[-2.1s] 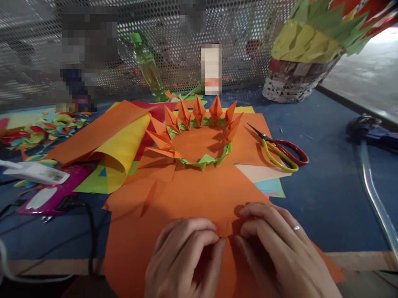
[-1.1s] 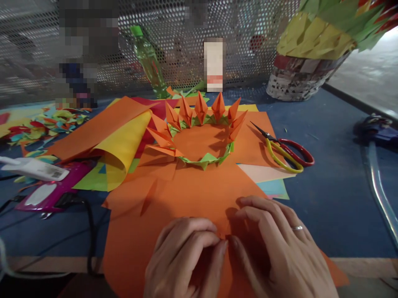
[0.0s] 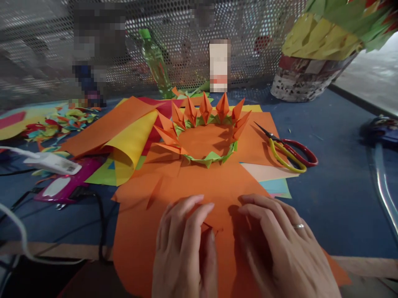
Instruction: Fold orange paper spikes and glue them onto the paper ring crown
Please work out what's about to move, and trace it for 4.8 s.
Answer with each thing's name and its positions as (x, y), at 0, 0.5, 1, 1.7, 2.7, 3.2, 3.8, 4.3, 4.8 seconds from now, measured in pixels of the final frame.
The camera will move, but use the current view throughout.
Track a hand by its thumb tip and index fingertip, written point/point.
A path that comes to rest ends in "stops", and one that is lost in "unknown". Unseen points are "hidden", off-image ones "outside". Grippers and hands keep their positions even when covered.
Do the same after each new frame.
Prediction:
folded orange paper spike: (215, 227) (217, 227) (217, 226) (224, 233) (220, 235) (219, 231) stops
left hand: (202, 230)/(210, 207) (202, 232)/(210, 206) (199, 233)/(202, 209) (204, 260)/(224, 258) (202, 266)/(214, 260) (204, 266)/(212, 265) (207, 268)/(212, 268) (207, 271)/(209, 274) (216, 272)/(219, 254)
right hand: (247, 230)/(241, 213) (255, 231)/(237, 221) (241, 236)/(223, 215) (241, 247)/(229, 241) (232, 247)/(230, 252) (232, 240)/(229, 247) (232, 244)/(231, 250) (230, 237)/(233, 245) (231, 236)/(234, 243)

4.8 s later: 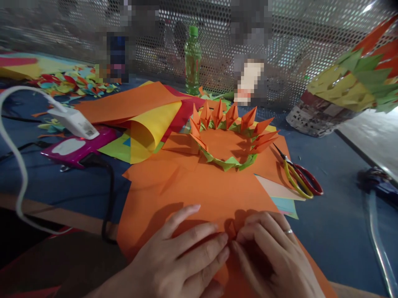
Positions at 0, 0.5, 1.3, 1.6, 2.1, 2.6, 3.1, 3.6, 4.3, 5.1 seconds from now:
folded orange paper spike: (231, 233) (233, 230) (235, 227) (236, 236) (258, 227) (277, 250) (301, 296) (242, 180) (217, 132) (215, 144)
blue hot glue gun: (382, 186) (382, 186) (382, 186) (382, 186) (382, 186) (382, 186) (382, 186) (377, 189) (397, 157) (292, 167)
left hand: (227, 272)/(229, 255) (228, 269)/(233, 256) (220, 276)/(227, 263) (225, 255)/(227, 258) (251, 235)/(241, 224) outside/(256, 255) unknown
right hand: (239, 241)/(244, 248) (249, 233)/(249, 235) (243, 234)/(245, 228) (241, 230)/(245, 222) (291, 238)/(275, 222) (278, 297)/(259, 288) outside (377, 184)/(385, 187) (375, 166)/(363, 165) (284, 182)/(263, 186)

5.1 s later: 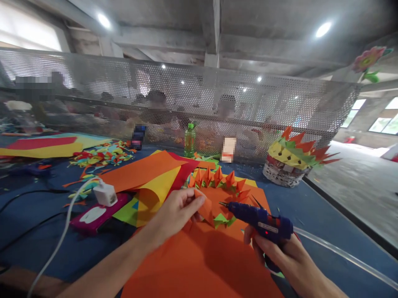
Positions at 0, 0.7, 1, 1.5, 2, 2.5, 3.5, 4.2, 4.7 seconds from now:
folded orange paper spike: (205, 207) (207, 212) (207, 213) (208, 214) (207, 212) (203, 207) (197, 200) (199, 202) (212, 220)
blue hot glue gun: (261, 221) (256, 238) (254, 239) (254, 241) (254, 241) (254, 241) (317, 207) (331, 224) (335, 228)
left hand: (209, 200)/(205, 207) (211, 204)/(207, 214) (211, 204)/(208, 214) (212, 207)/(210, 216) (211, 204)/(208, 212) (206, 197)/(205, 206) (201, 192)/(198, 198) (199, 194)/(198, 196) (213, 210)/(210, 217)
right hand: (255, 234)/(247, 241) (251, 251)/(249, 249) (248, 252)/(249, 255) (247, 252)/(246, 253) (249, 251)/(247, 250) (248, 247)/(242, 230) (314, 216)/(315, 210) (331, 228)/(330, 221) (277, 220)/(272, 220)

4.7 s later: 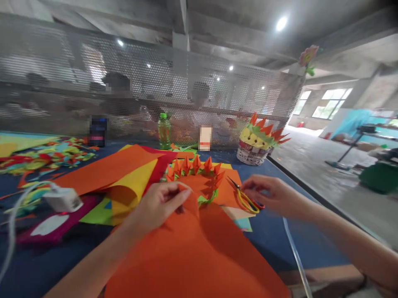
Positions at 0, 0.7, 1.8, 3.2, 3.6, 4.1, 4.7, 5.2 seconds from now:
folded orange paper spike: (190, 201) (199, 199) (207, 182) (203, 214) (202, 216) (202, 218) stops
green paper ring crown with orange spikes: (196, 182) (196, 182) (193, 182) (193, 198) stops
left hand: (190, 192)/(188, 199) (205, 195)/(199, 205) (177, 201)/(186, 193) (185, 223)/(188, 234) (186, 220)/(189, 225) (184, 219)/(187, 232) (188, 213)/(187, 224) (190, 215)/(186, 225)
right hand: (243, 190)/(240, 192) (203, 202)/(198, 190) (210, 185)/(207, 184) (204, 214)/(204, 215) (208, 214)/(206, 217) (207, 218)/(204, 218) (210, 221)/(205, 220) (209, 222)/(205, 222)

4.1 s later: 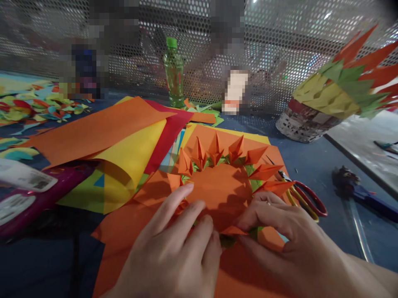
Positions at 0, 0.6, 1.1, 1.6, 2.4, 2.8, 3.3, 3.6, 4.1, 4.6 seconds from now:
folded orange paper spike: (235, 231) (234, 232) (233, 234) (231, 235) (232, 227) (231, 222) (231, 222) (232, 223) (233, 221) (230, 220)
green paper ring crown with orange spikes: (221, 192) (222, 192) (224, 192) (226, 193) (228, 191) stops
left hand: (207, 236)/(210, 245) (214, 221)/(210, 235) (215, 221)/(209, 237) (213, 224)/(209, 237) (216, 226)/(217, 233) (210, 224)/(211, 236) (212, 227)/(211, 233) (214, 231)/(216, 236) (222, 225)/(221, 227) (214, 231)/(212, 232)
right hand: (244, 232)/(242, 239) (246, 233)/(241, 236) (245, 238)/(242, 241) (243, 241)/(238, 248) (243, 233)/(237, 224) (243, 231)/(236, 217) (242, 236)/(230, 209) (236, 235)/(230, 213) (232, 237)/(231, 214) (236, 234)/(234, 208)

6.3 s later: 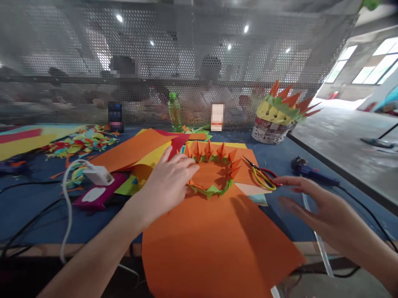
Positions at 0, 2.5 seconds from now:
left hand: (186, 183)/(198, 172) (169, 222)/(189, 205)
right hand: (282, 201)/(278, 182) (243, 248)/(234, 226)

